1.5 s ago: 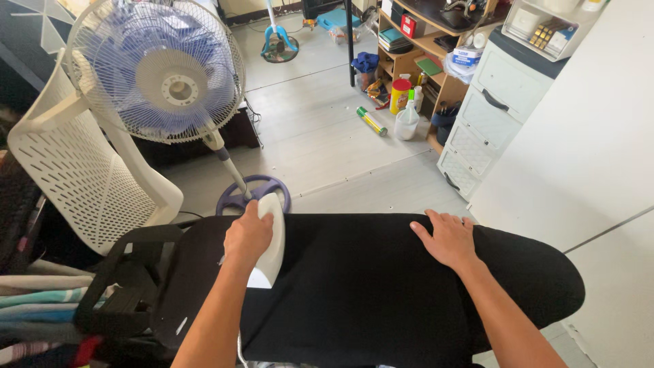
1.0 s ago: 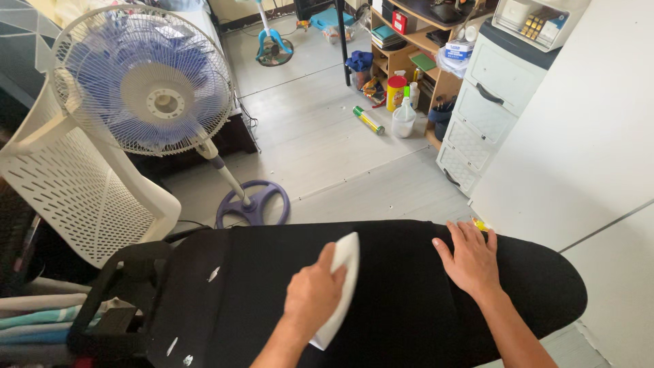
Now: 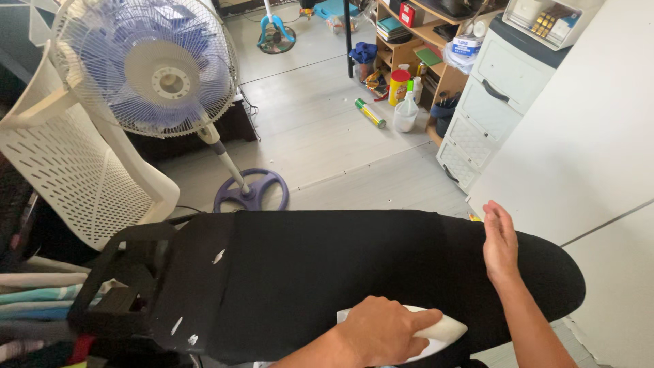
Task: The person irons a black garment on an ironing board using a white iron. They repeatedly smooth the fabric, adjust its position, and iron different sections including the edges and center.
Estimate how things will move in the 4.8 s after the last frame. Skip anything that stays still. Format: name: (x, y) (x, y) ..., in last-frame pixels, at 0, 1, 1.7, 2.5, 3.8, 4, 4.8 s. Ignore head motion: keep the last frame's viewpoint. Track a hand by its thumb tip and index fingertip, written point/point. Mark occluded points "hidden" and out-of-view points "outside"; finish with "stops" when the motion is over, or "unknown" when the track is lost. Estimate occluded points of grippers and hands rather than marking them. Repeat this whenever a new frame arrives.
white iron: (409, 332) (186, 279) (125, 273) stops
black garment: (342, 284) (342, 284) (342, 284) (337, 278) (344, 299) (345, 295) (343, 275)
left hand: (422, 341)/(437, 314) (186, 253)/(169, 248) (215, 258)/(202, 252) (230, 278)/(224, 281) (207, 362)/(204, 365) (205, 363)/(193, 363) (235, 205)/(214, 208)
right hand: (490, 214)/(489, 203) (275, 296)/(272, 265) (449, 266)/(473, 256) (446, 254)/(449, 259) (474, 357)/(477, 361) outside (437, 197)/(457, 196)

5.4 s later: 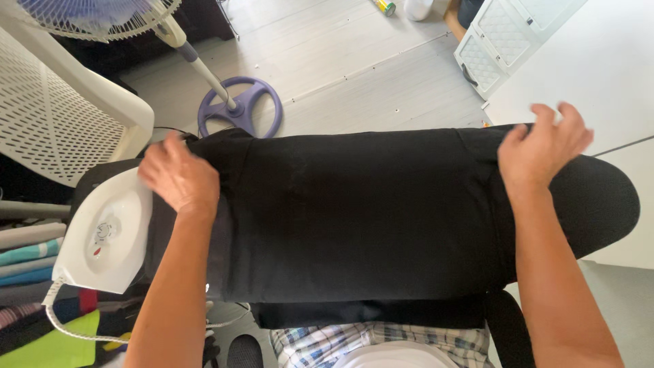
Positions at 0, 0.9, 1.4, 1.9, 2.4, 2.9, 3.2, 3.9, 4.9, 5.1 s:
white iron: (104, 232) (104, 232) (130, 223) (249, 303) (241, 267) (239, 265) (237, 270) (252, 256) (297, 223) (319, 291)
left hand: (194, 156)/(184, 143) (271, 131)/(263, 135) (122, 203)/(83, 199) (234, 294)/(213, 279) (240, 236)/(222, 244) (237, 234)/(220, 242) (236, 244)/(220, 233) (253, 229)/(237, 213) (301, 192)/(275, 178) (322, 270)/(296, 249)
right hand: (520, 130)/(526, 116) (395, 136)/(399, 128) (240, 287)/(231, 256) (317, 253)/(313, 236) (393, 213)/(396, 196) (387, 210)/(392, 186) (392, 207)/(397, 181) (436, 185)/(444, 162) (436, 176)/(446, 145) (440, 169)/(448, 140)

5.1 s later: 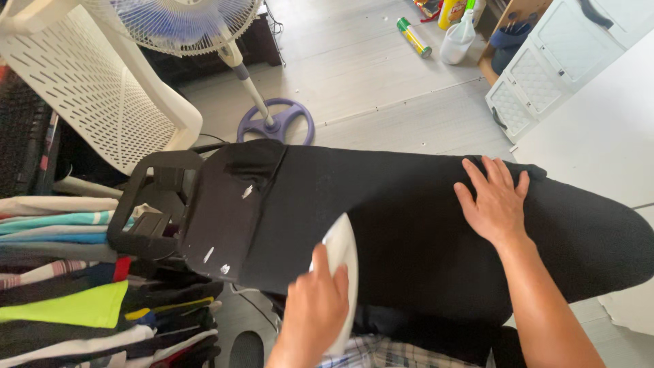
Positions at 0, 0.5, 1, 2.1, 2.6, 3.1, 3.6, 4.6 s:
white iron: (335, 284) (341, 193) (352, 191) (388, 165) (422, 268) (463, 190) (487, 275) (473, 252)
left hand: (340, 265)/(318, 245) (343, 160)/(325, 163) (356, 154)/(337, 157) (397, 127)/(375, 128) (441, 248)/(413, 231) (484, 164)/(458, 160) (517, 258)/(488, 245) (500, 237)/(465, 215)
right hand: (458, 187)/(467, 162) (454, 185)/(464, 159) (456, 181)/(465, 157) (461, 179)/(472, 153) (506, 157)/(505, 162) stops

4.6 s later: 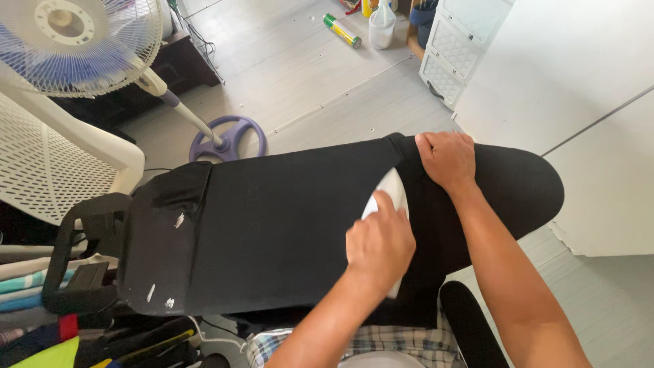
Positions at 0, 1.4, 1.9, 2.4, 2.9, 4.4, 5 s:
white iron: (386, 231) (193, 263) (177, 283) (167, 287) (205, 230) (263, 211) (287, 243)
left hand: (405, 213)/(376, 199) (194, 242)/(181, 220) (176, 263)/(163, 242) (168, 267)/(160, 242) (206, 205)/(193, 194) (259, 181)/(243, 178) (287, 213)/(268, 203)
right hand: (419, 136)/(422, 142) (413, 142)/(422, 126) (285, 234)/(291, 200) (290, 234)/(295, 200) (289, 233)/(294, 200) (343, 182)/(362, 151) (376, 161)/(387, 148)

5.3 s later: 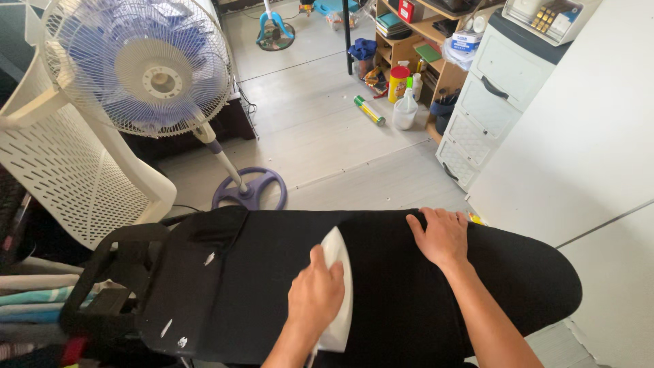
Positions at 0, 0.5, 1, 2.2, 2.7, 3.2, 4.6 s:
white iron: (332, 290) (350, 238) (402, 275) (429, 320) (420, 282) (346, 240) (262, 239)
left hand: (337, 263)/(317, 251) (356, 208)/(340, 207) (413, 247)/(390, 238) (454, 315)/(429, 286) (437, 269)/(417, 251) (349, 223)/(336, 202) (268, 214)/(256, 200)
right hand: (410, 218)/(423, 212) (411, 218)/(422, 211) (438, 212)/(444, 224) (441, 207)/(448, 222) (445, 209)/(449, 221) (440, 211)/(448, 226) (326, 273)/(337, 241)

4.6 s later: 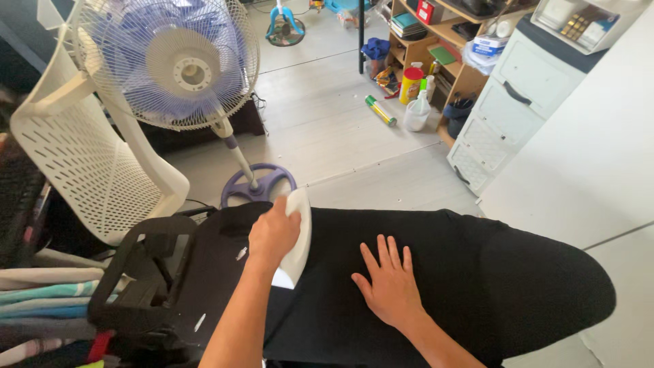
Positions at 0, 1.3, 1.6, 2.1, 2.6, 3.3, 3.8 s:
white iron: (289, 239) (372, 251) (381, 243) (430, 299) (458, 283) (466, 335) (448, 245)
left hand: (297, 214)/(283, 199) (381, 224)/(362, 211) (391, 215)/(374, 207) (445, 274)/(419, 254) (478, 260)/(454, 250) (490, 331)/(458, 296) (460, 219)/(437, 213)
right hand: (355, 276)/(365, 244) (415, 251)/(429, 224) (419, 248)/(429, 222) (446, 225)/(451, 209) (495, 207)/(491, 190) (513, 203)/(500, 186) (514, 204)/(502, 189)

